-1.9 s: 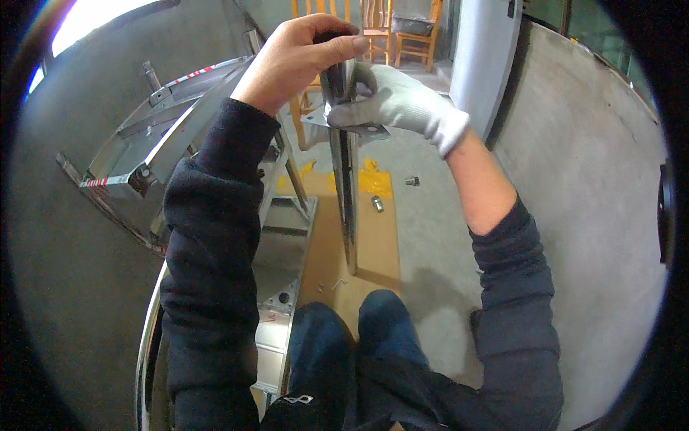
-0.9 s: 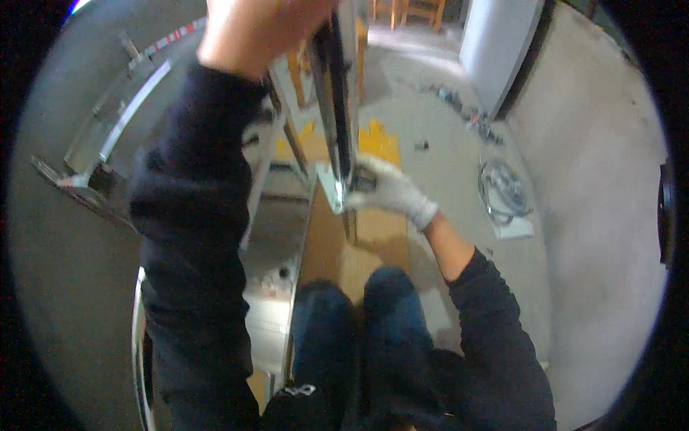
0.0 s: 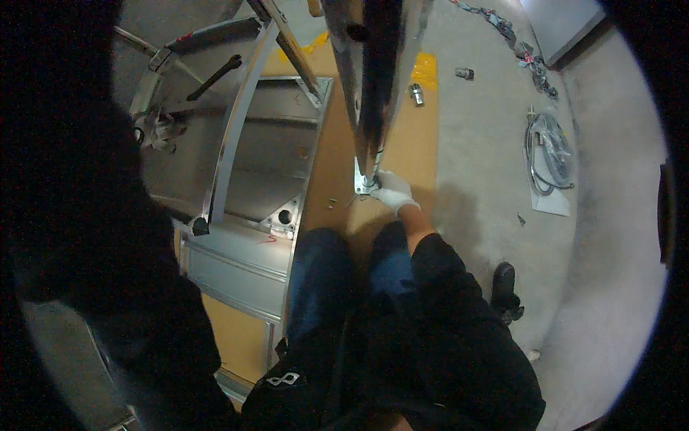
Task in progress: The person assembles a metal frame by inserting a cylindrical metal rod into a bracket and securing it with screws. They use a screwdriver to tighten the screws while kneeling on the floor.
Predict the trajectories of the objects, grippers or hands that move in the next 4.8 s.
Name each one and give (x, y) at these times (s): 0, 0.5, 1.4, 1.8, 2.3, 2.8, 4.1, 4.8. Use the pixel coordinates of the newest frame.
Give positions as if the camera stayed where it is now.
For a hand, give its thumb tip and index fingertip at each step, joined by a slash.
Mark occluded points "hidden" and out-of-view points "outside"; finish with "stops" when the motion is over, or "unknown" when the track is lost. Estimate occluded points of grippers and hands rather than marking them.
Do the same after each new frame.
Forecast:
long shiny steel tube: (376, 86) (336, 134) (200, 192) (203, 195) (260, 110) (228, 133) (134, 290) (114, 248)
triangular metal bracket: (364, 181) (313, 188) (263, 239) (237, 262) (232, 262) (284, 226) (290, 215) (288, 218)
left hand: (311, 67)/(293, 57) (241, 108)/(232, 88) (42, 321)/(64, 190) (98, 287)/(135, 210) (227, 259)/(226, 252) (278, 232)/(262, 218) (285, 223)/(283, 221) (295, 220)/(297, 224)
right hand: (371, 191)/(375, 180) (319, 198)/(325, 180) (267, 219)/(262, 188) (236, 246)/(238, 215) (234, 227)/(239, 196) (220, 238)/(220, 203) (117, 290)/(110, 257) (126, 285)/(119, 239)

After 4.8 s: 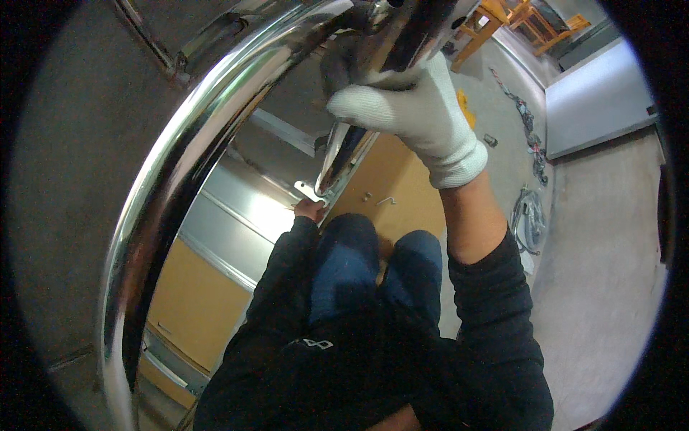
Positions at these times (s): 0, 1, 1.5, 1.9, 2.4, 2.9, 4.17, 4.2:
long shiny steel tube: (371, 70) (367, 72) (430, 130) (475, 120) (443, 68) (358, 54) (291, 69) (291, 71)
left hand: (322, 200)/(319, 205) (311, 197)/(311, 201) (323, 199)/(320, 198) (317, 212)/(317, 212) (315, 194)/(304, 182) (322, 199)/(312, 188) (316, 203)/(307, 191) (314, 204)/(305, 192)
right hand: (325, 114)/(349, 70) (325, 104)/(354, 38) (428, 145)/(415, 126) (501, 102)/(505, 70) (378, 97)/(386, 75) (298, 140)/(321, 77) (287, 144)/(311, 97) (287, 146)/(310, 98)

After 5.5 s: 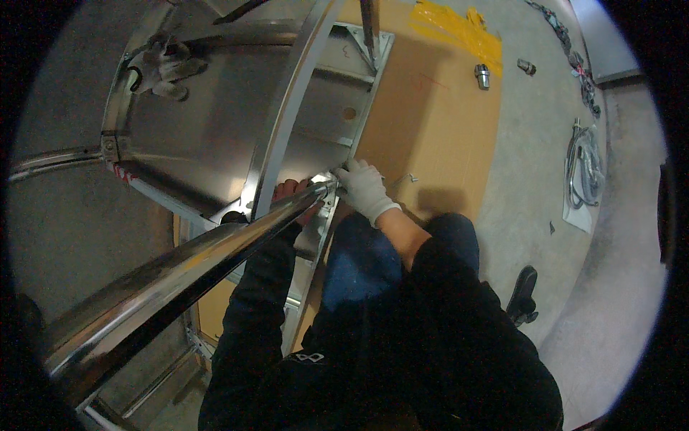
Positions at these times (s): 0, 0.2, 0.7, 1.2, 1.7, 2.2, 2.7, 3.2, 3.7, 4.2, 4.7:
long shiny steel tube: (188, 275) (188, 279) (198, 285) (210, 288) (207, 290) (216, 289) (202, 275) (200, 277) (196, 265) (194, 266) (192, 269)
small silver screw: (380, 177) (380, 177) (380, 177) (380, 177) (380, 177) (380, 177) (378, 177) (334, 174) hidden hidden hidden
left hand: (324, 204)/(309, 185) (314, 205)/(310, 181) (316, 200)/(309, 175) (324, 207)/(315, 178) (324, 210)/(311, 182) (323, 212)/(307, 181) (325, 207)/(312, 177) (327, 207)/(316, 175) stops
right hand: (341, 193)/(338, 172) (335, 196)/(329, 169) (334, 190)/(333, 168) (334, 183)/(330, 166) (327, 180)/(329, 170) (370, 139)/(373, 130) (380, 179)/(378, 173) (336, 174)/(333, 162) (336, 178)/(333, 172) (339, 167)/(339, 160) (342, 172)/(341, 169)

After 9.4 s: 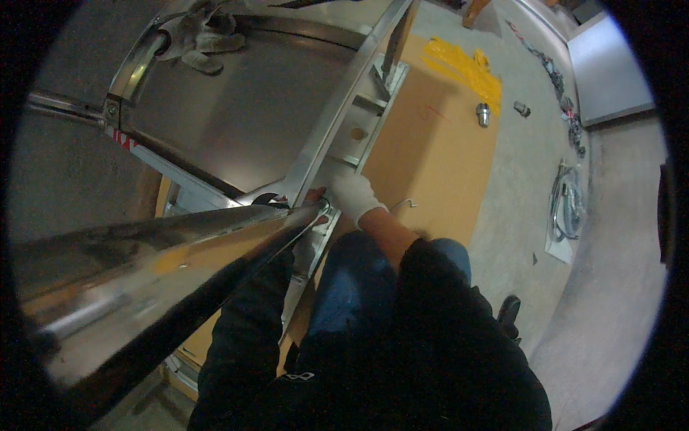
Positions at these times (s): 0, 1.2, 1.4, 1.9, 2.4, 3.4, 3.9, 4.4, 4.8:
long shiny steel tube: hidden hidden hidden (172, 281) hidden hidden (167, 265) (159, 231) (158, 206)
right hand: (337, 191)/(338, 190) (342, 191)/(342, 190) (340, 188)/(342, 188) (342, 195)/(346, 193) (339, 199)/(339, 197) (342, 184)/(344, 179) (338, 191)/(341, 187) (333, 219)/(336, 211) (331, 221)/(334, 214)

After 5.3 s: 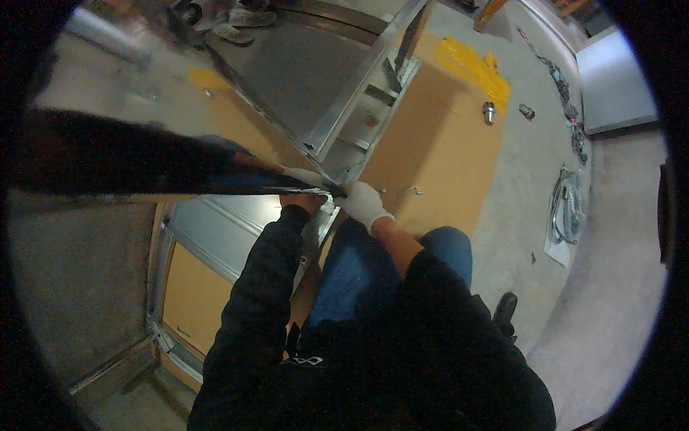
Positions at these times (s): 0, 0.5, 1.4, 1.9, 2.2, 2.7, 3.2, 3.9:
long shiny steel tube: (183, 135) (232, 70) (295, 69) (274, 64) (237, 63) (219, 70) (219, 68) (185, 112)
left hand: (324, 193)/(314, 178) (318, 181)/(309, 167) (320, 175)/(315, 165) (325, 195)/(315, 180) stops

